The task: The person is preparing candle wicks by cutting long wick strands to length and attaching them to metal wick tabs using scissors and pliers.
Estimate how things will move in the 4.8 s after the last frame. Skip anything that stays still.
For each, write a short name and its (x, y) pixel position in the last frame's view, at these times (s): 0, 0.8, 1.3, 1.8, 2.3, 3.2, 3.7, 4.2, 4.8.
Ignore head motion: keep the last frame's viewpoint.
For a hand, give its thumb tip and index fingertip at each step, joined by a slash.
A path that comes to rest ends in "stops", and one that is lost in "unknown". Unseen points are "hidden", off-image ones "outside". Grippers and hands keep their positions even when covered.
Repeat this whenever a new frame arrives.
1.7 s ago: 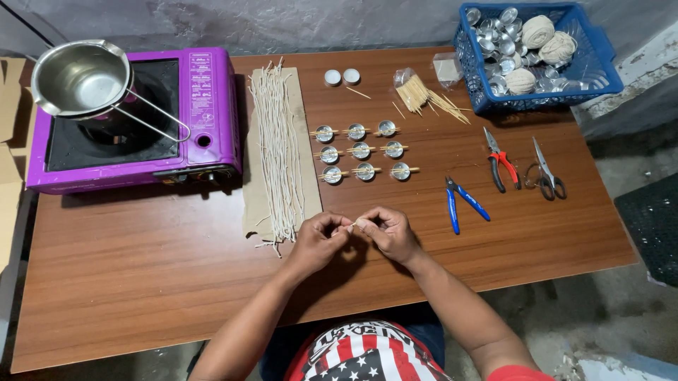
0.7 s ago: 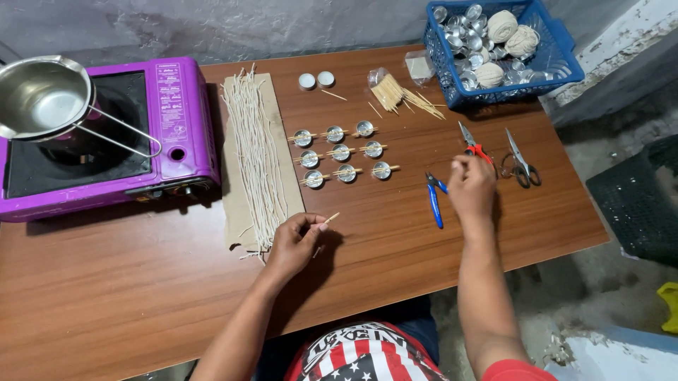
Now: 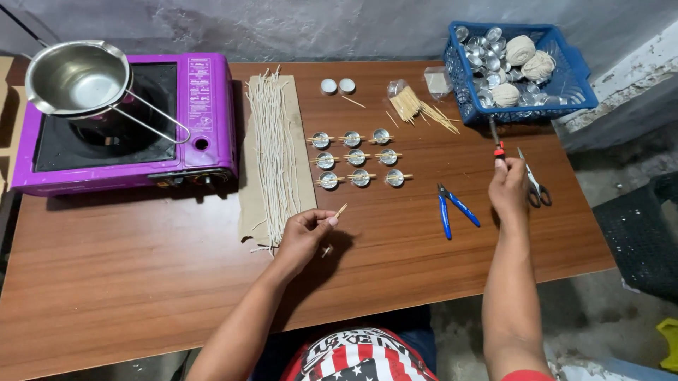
red and black needle-nose pliers: (499, 151) (409, 223) (369, 240) (369, 241) (365, 240) (364, 240) (363, 240) (368, 239) (368, 240)
wooden toothpick wick holder: (338, 213) (336, 216) (341, 224) (343, 224) (341, 220) (339, 219) (339, 219) (339, 222) (342, 226)
right hand: (501, 161)/(506, 163) (408, 238)/(394, 234) (367, 259)/(373, 250) (370, 252)/(378, 254) (366, 254)/(376, 257) (365, 257)/(383, 258) (366, 260)/(384, 257) (370, 254)/(383, 255) (372, 254)/(388, 256)

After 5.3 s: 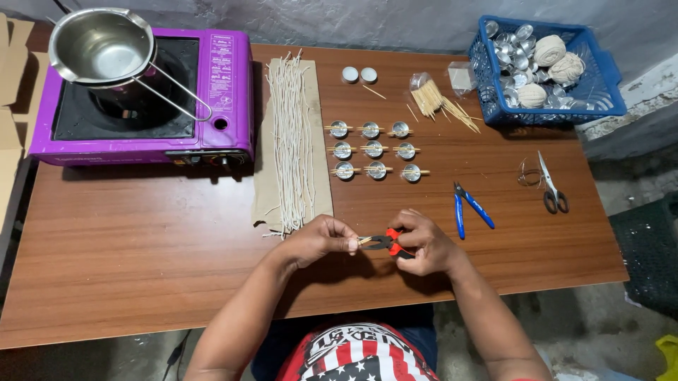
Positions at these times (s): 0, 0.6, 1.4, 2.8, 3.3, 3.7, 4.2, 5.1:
red and black needle-nose pliers: (392, 242) (391, 249) (500, 165) stops
wooden toothpick wick holder: (362, 241) (363, 249) (339, 191) (366, 208) (374, 197) (371, 204) (366, 213) (367, 216)
short white wick piece: (338, 240) (338, 240) (338, 240) hidden (347, 237) (355, 203) (357, 210) (361, 213)
left hand: (361, 247)/(361, 245) (362, 256)/(361, 254) (334, 205)/(337, 197) (349, 226)/(348, 221) (333, 239)/(334, 238) (352, 214)/(349, 205) (353, 209)/(356, 203) (355, 217)/(356, 206)
right hand: (391, 255)/(403, 252) (394, 260)/(406, 258) (487, 173)/(503, 179) (376, 208)/(372, 206) (383, 201)/(376, 196) (379, 207)/(374, 204) (373, 217)/(370, 215) (375, 218)/(372, 216)

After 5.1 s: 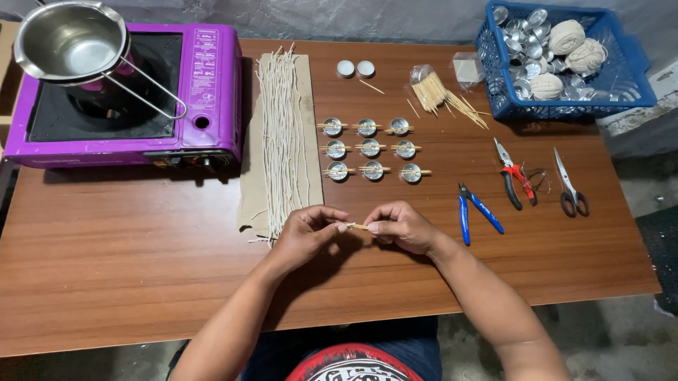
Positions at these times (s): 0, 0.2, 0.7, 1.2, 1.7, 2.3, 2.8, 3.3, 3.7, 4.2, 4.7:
wooden toothpick wick holder: (360, 226) (359, 230) (360, 241) (359, 245) (359, 246) (358, 247) (354, 226) stops
short white wick piece: (350, 224) (350, 230) (353, 242) (357, 246) (357, 247) (357, 247) (359, 227) (350, 221) stops
left hand: (345, 229)/(347, 216) (346, 235)/(347, 226) (349, 249)/(342, 229) (353, 252)/(344, 233) (357, 252)/(348, 237) (360, 251)/(350, 236) (339, 230)/(350, 223) (338, 228)/(345, 223) (342, 227)/(344, 222) stops
right hand: (369, 228)/(366, 226) (369, 231)/(367, 229) (369, 240)/(366, 239) (367, 244)/(364, 241) (365, 245)/(361, 242) (363, 246)/(359, 243) (363, 231)/(360, 228) (365, 222)/(363, 218) stops

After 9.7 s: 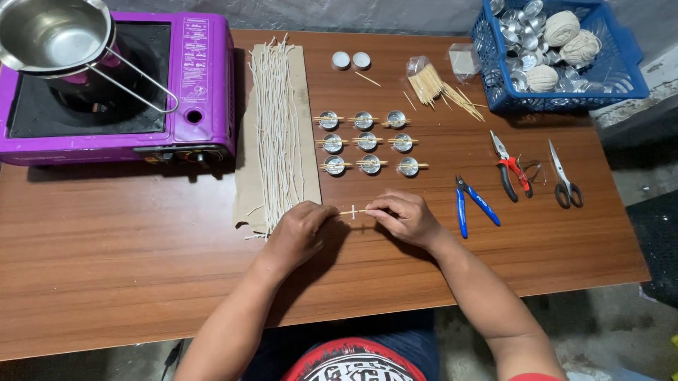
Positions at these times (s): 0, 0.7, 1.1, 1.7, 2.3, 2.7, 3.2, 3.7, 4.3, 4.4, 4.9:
left hand: (333, 222)/(335, 214) (335, 215)/(340, 212) (340, 217)/(343, 214) (345, 216)/(344, 212) (347, 218)/(345, 215) (346, 218)/(345, 215) (340, 215)/(344, 212) stops
right hand: (369, 210)/(367, 209) (370, 210)/(368, 210) (367, 210)/(366, 210) (357, 221)/(360, 215) (354, 219)/(355, 217) (357, 218)/(356, 217) (364, 216)/(369, 210) (367, 209)/(365, 208) stops

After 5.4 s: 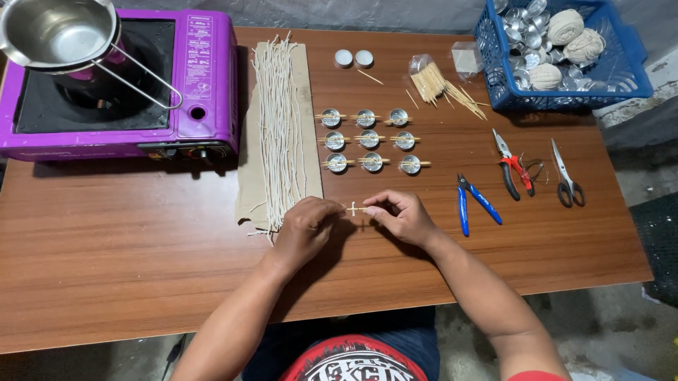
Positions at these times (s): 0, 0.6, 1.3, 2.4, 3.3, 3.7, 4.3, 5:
wooden toothpick wick holder: (355, 208) (354, 214) (357, 211) (343, 193) stops
short white wick piece: (353, 208) (356, 214) (357, 211) (342, 194) stops
aluminium tealight cup: hidden hidden hidden hidden (542, 52) (530, 64) (442, 121) (432, 119)
left hand: (336, 213)/(342, 213) (341, 220)/(345, 216) (341, 213)/(341, 208) (330, 203)/(325, 203) stops
right hand: (369, 211)/(365, 203) (366, 214)/(357, 208) (368, 215)/(368, 214) (526, 60)/(530, 61) (529, 60)/(544, 45) (523, 73)/(537, 50) (434, 137)/(435, 113) (427, 135)/(428, 109)

